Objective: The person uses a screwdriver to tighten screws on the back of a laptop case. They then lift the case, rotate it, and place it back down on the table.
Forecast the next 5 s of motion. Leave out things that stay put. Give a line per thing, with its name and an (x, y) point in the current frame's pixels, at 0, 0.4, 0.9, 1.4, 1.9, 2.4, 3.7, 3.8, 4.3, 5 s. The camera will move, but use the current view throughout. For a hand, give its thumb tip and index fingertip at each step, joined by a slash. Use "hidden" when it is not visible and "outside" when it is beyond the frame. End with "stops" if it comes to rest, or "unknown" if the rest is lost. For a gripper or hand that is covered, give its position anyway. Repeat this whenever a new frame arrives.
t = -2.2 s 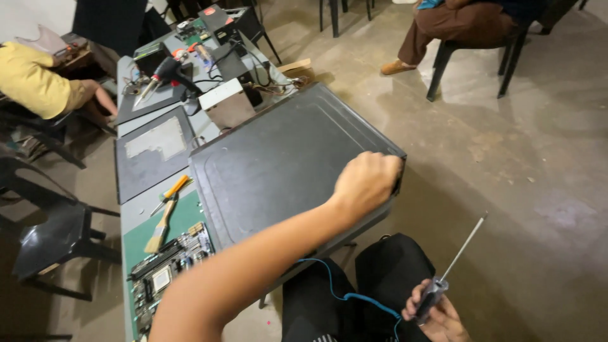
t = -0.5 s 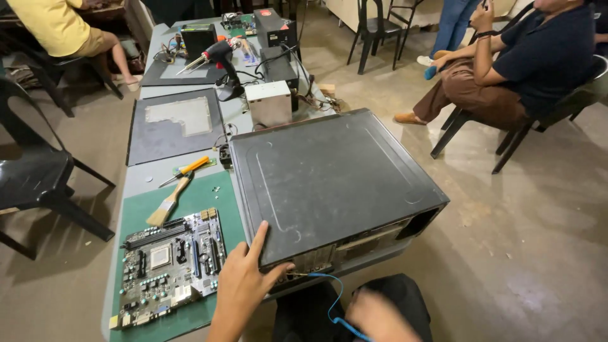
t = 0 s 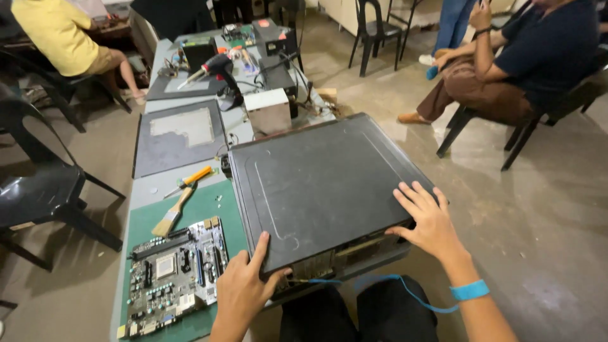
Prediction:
black computer case with red trim: (328, 195) (333, 196) (335, 197) (334, 198) (334, 195) (335, 196) (359, 197) (362, 199) (373, 199) (350, 194)
left hand: (288, 272)/(265, 235) (290, 273)/(264, 240) (292, 274)/(266, 242) (289, 281)/(255, 236) (289, 278)/(257, 237) (297, 279)/(263, 243) (366, 298)/(342, 274) (384, 300)/(357, 276) (298, 175)/(276, 174) (281, 214)/(258, 223)
right hand: (388, 231)/(395, 192) (387, 235)/(400, 204) (389, 236)/(403, 205) (422, 235)/(420, 189) (422, 233)/(420, 194) (420, 227)/(424, 193) (408, 232)/(411, 239) (418, 225)/(419, 234) (424, 212)/(429, 216) (407, 153)/(415, 168)

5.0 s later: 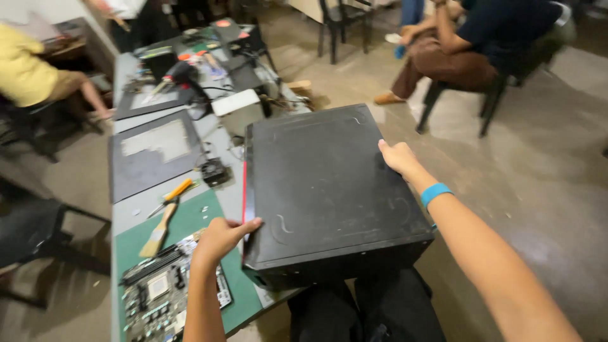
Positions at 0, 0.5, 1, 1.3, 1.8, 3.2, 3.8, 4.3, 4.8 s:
black computer case with red trim: (328, 190) (319, 185) (321, 187) (324, 195) (323, 214) (312, 204) (312, 207) (316, 207) (320, 212)
left hand: (259, 221)/(240, 233) (245, 171)/(234, 183) (251, 170)/(232, 185) (247, 177)/(238, 189) (255, 222)/(210, 205) (209, 194)/(209, 193) (216, 188)/(210, 188) (213, 195)/(212, 189) (205, 191)/(205, 187)
right hand: (378, 141)/(389, 154) (364, 139)/(376, 145) (356, 141)/(367, 152) (365, 154)/(378, 156) (384, 198)/(379, 170) (404, 181)/(415, 176) (405, 177)/(419, 177) (412, 177)/(426, 176) (317, 191)/(305, 170)

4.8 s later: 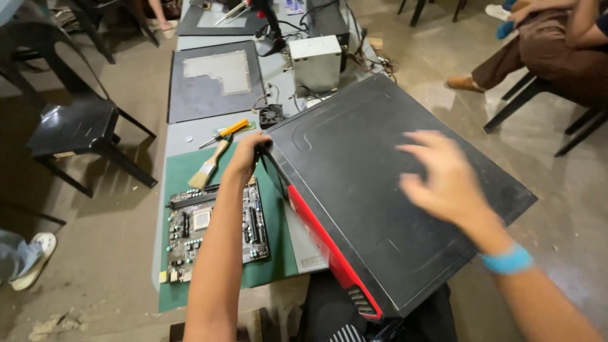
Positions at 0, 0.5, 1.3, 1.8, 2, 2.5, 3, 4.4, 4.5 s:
black computer case with red trim: (389, 195) (399, 199) (393, 189) (392, 184) (396, 187) (387, 205) (386, 196) (401, 221) (403, 216)
left hand: (274, 138)/(272, 133) (261, 133)/(265, 135) (258, 136)/(262, 135) (257, 135)/(261, 134) (258, 138)/(262, 137) (274, 122)/(268, 134) (270, 120)/(267, 134) (404, 157)/(382, 156) (422, 192)/(390, 185)
right hand: (409, 176)/(404, 150) (266, 139)/(275, 123) (261, 138)/(267, 135) (260, 140)/(267, 135) (271, 130)/(271, 126) (405, 95)/(425, 109) (407, 89)/(425, 106) (489, 169)/(487, 181) (501, 171)/(501, 182)

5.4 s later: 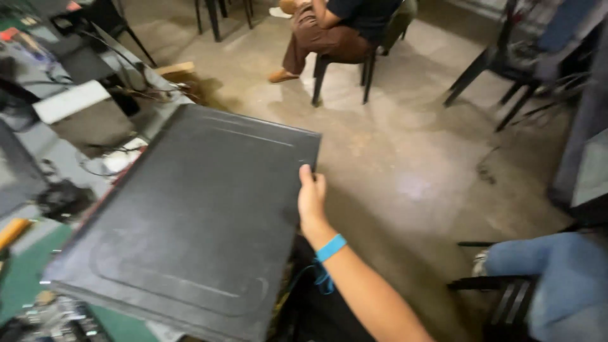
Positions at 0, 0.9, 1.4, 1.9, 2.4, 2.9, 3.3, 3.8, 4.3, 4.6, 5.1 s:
black computer case with red trim: (195, 219) (212, 217) (205, 220) (199, 219) (200, 219) (196, 209) (195, 208) (192, 209) (190, 209) (195, 208) (204, 204)
right hand: (305, 166)/(305, 174) (304, 177)/(310, 180) (266, 330)/(237, 313) (251, 338)/(230, 317) (239, 335)/(229, 326) (276, 222)/(282, 228) (268, 211)/(274, 214) (253, 223)/(263, 207) (266, 221)/(261, 226) (274, 223)/(273, 228) (267, 212)/(274, 222)

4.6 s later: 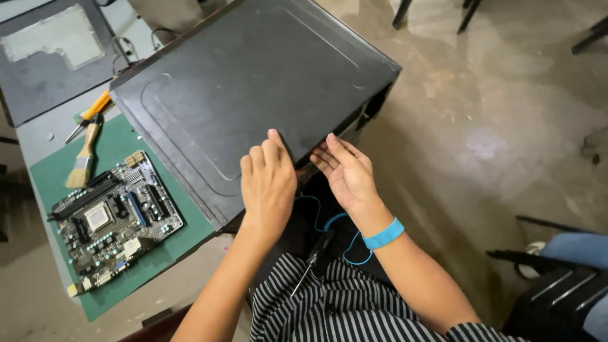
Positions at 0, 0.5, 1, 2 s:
black computer case with red trim: (252, 100) (261, 97) (270, 95) (281, 98)
left hand: (272, 151)/(273, 133) (274, 154)/(273, 135) (299, 164)/(275, 138) (305, 173)/(286, 141)
right hand: (329, 135)/(327, 140) (324, 121)/(329, 134) (330, 132)/(329, 137) (342, 126)/(337, 135)

